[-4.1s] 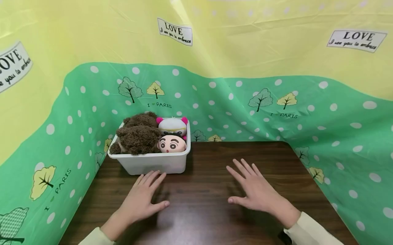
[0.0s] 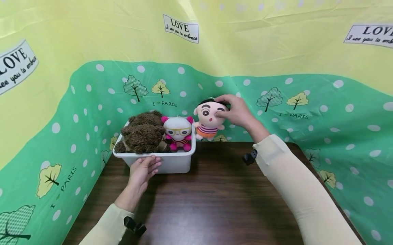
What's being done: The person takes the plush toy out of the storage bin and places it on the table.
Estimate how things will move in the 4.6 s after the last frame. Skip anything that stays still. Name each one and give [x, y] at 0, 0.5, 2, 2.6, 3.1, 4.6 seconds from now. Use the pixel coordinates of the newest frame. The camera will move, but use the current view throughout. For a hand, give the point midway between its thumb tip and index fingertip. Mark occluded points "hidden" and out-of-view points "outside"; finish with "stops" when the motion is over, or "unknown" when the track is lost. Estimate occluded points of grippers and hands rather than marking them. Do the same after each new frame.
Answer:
black-haired cartoon boy plush: [209, 120] [214, 136] stops
pink and white panda plush: [178, 133] [178, 133] [178, 133] [178, 133] [173, 133] [174, 125]
right hand: [221, 107] [224, 123] [226, 125] [199, 118] [185, 123] [188, 115]

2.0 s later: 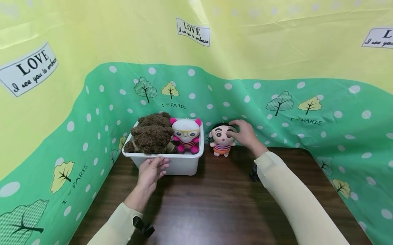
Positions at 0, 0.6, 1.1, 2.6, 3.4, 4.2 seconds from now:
pink and white panda plush: [186, 135] [186, 135] [183, 134] [187, 126] [198, 116] [249, 131]
right hand: [234, 129] [208, 120] [193, 125] [197, 117] [212, 105] [264, 118]

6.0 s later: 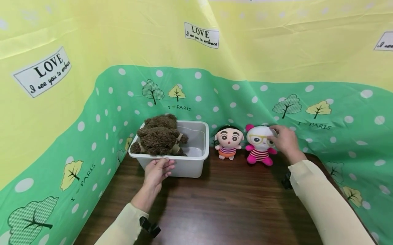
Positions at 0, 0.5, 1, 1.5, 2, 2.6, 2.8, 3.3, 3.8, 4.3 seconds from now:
right hand: [276, 133] [277, 132] [254, 130] [205, 131] [178, 134] [171, 138] [170, 138] [169, 137] [170, 135] [172, 130]

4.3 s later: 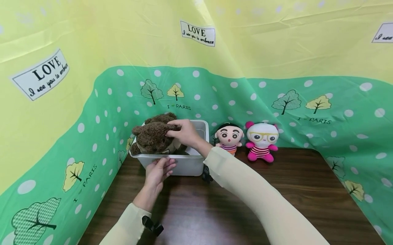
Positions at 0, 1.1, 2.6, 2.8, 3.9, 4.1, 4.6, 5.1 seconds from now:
brown teddy bear in beige shirt: [157, 140] [176, 123] [235, 163] [235, 165] [234, 166] [227, 159] stops
right hand: [171, 129] [199, 97] [258, 136] [257, 139] [254, 139] [252, 136] [221, 121] [180, 118]

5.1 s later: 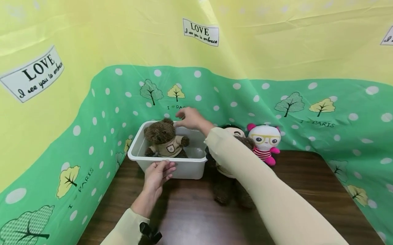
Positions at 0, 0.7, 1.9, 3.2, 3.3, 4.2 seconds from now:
brown teddy bear in beige shirt: [165, 142] [164, 136] [166, 139] [201, 136] [202, 129] [288, 133]
right hand: [180, 120] [168, 124] [168, 130] [197, 95] [203, 89] [322, 102]

